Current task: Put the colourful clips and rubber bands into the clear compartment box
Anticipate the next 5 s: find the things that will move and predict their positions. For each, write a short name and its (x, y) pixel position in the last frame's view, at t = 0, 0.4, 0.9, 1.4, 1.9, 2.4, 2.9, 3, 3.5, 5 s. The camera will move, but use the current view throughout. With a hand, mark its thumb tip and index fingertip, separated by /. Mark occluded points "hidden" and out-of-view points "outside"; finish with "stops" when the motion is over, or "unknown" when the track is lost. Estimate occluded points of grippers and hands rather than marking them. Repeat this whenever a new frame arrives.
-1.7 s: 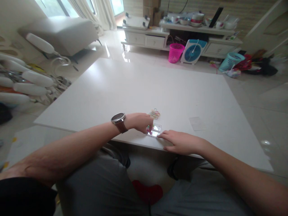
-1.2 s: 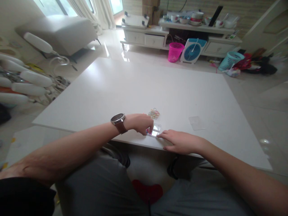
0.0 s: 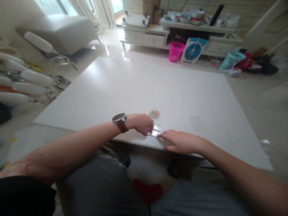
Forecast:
red-pink binder clip: hidden hidden hidden hidden (145, 115) (145, 115) (148, 119) (150, 122) (151, 128) (150, 127)
left hand: (146, 133)/(151, 134) (146, 132)/(152, 135) (146, 132)/(152, 135) (148, 126)/(150, 126) (141, 115)/(146, 115) (143, 118)/(145, 118) (149, 120)/(149, 120) (150, 123)/(151, 123) (150, 130)/(151, 132) (150, 126)/(151, 127)

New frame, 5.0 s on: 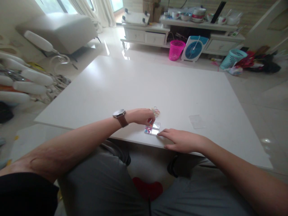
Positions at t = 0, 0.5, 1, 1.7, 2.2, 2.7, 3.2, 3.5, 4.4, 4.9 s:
left hand: (150, 125)/(151, 126) (150, 125)/(150, 126) (149, 125)/(150, 127) (150, 130)/(150, 131) (149, 129)/(150, 131) (150, 121)/(150, 123) (146, 113)/(150, 112) (148, 114)/(153, 114) (149, 111)/(151, 111) (149, 109)/(152, 111)

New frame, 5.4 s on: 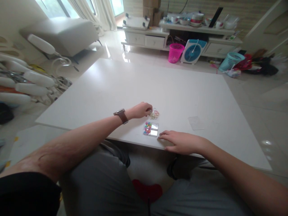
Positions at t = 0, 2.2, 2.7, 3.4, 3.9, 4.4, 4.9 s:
silvery white ring: (151, 112) (151, 111) (151, 111) (157, 120) (160, 126) stops
left hand: (148, 112)/(151, 114) (152, 112)/(146, 111) (152, 113)/(146, 111) (159, 121)/(162, 114) (162, 126)/(168, 117) (160, 125)/(164, 121) (160, 128)/(163, 123)

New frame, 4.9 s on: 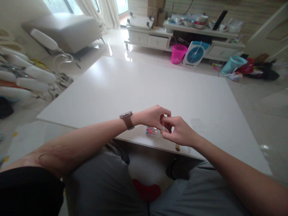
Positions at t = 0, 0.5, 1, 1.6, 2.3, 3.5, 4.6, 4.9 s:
silvery white ring: (163, 128) (162, 128) (160, 122) (157, 117) (156, 113) (164, 117) (165, 116) (161, 123)
pale thin ring: hidden hidden hidden hidden hidden (162, 116) (161, 115) (156, 111)
left hand: (163, 129)/(166, 124) (162, 129)/(167, 125) (162, 125)/(170, 121) (158, 118)/(162, 121) (157, 114)/(158, 114) (162, 116)/(165, 116) (161, 115)/(162, 114) (154, 111)/(156, 111)
right hand: (162, 132)/(166, 133) (163, 132)/(165, 132) (161, 126)/(164, 128) (165, 124)/(165, 125) (165, 125)/(165, 127) (162, 119)/(166, 121) (165, 116)/(165, 120) (163, 122)/(163, 125)

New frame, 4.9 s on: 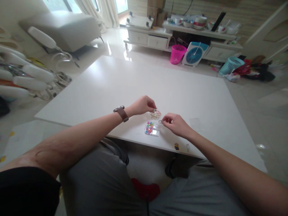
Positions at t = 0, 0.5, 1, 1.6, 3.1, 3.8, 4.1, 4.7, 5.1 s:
pale thin ring: (155, 110) (156, 113) (157, 117) (158, 124) (155, 126) (155, 126) (155, 126) (155, 126) hidden
yellowish ring: hidden hidden hidden hidden (152, 114) (153, 113) (152, 114) (152, 111) (156, 122)
left hand: (153, 110)/(156, 110) (153, 113)/(157, 114) (153, 117)/(156, 119) (156, 123)/(157, 126) (149, 114)/(149, 114) (151, 115)/(152, 114) (152, 114)/(151, 115) (151, 110)/(152, 112) (156, 122)/(158, 125)
right hand: (162, 122)/(163, 124) (158, 126)/(159, 128) (164, 123)/(162, 124) (165, 122)/(164, 124) (173, 163)/(168, 159) (174, 165)/(169, 160) stops

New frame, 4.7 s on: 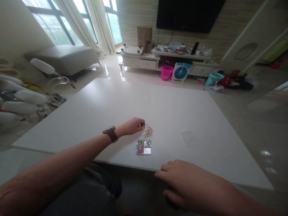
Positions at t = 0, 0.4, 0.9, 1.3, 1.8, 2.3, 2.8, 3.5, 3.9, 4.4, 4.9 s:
yellowish ring: (144, 128) (148, 140) (148, 143) (148, 143) (147, 144) (147, 144) (147, 144) (147, 144) (147, 144) (147, 144) hidden
yellowish ring: hidden hidden (141, 126) (141, 126) (141, 126) (141, 127) (144, 134) (144, 134) (145, 133) (145, 132) (148, 140)
left hand: (142, 127)/(143, 129) (147, 140)/(150, 143) (147, 142)/(147, 146) (146, 140)/(147, 142) (137, 127)/(138, 128) (141, 128)/(140, 130) (143, 137)/(142, 137) (142, 136)/(141, 136) (143, 135)/(142, 135) (143, 133)/(142, 133) (145, 141)/(147, 141)
right hand: (168, 196)/(162, 188) (167, 195)/(162, 188) (168, 194)/(162, 188) (168, 195)/(163, 188) (168, 195)/(162, 187) (169, 195)/(162, 186) (169, 196)/(162, 185) (168, 184)/(163, 183) stops

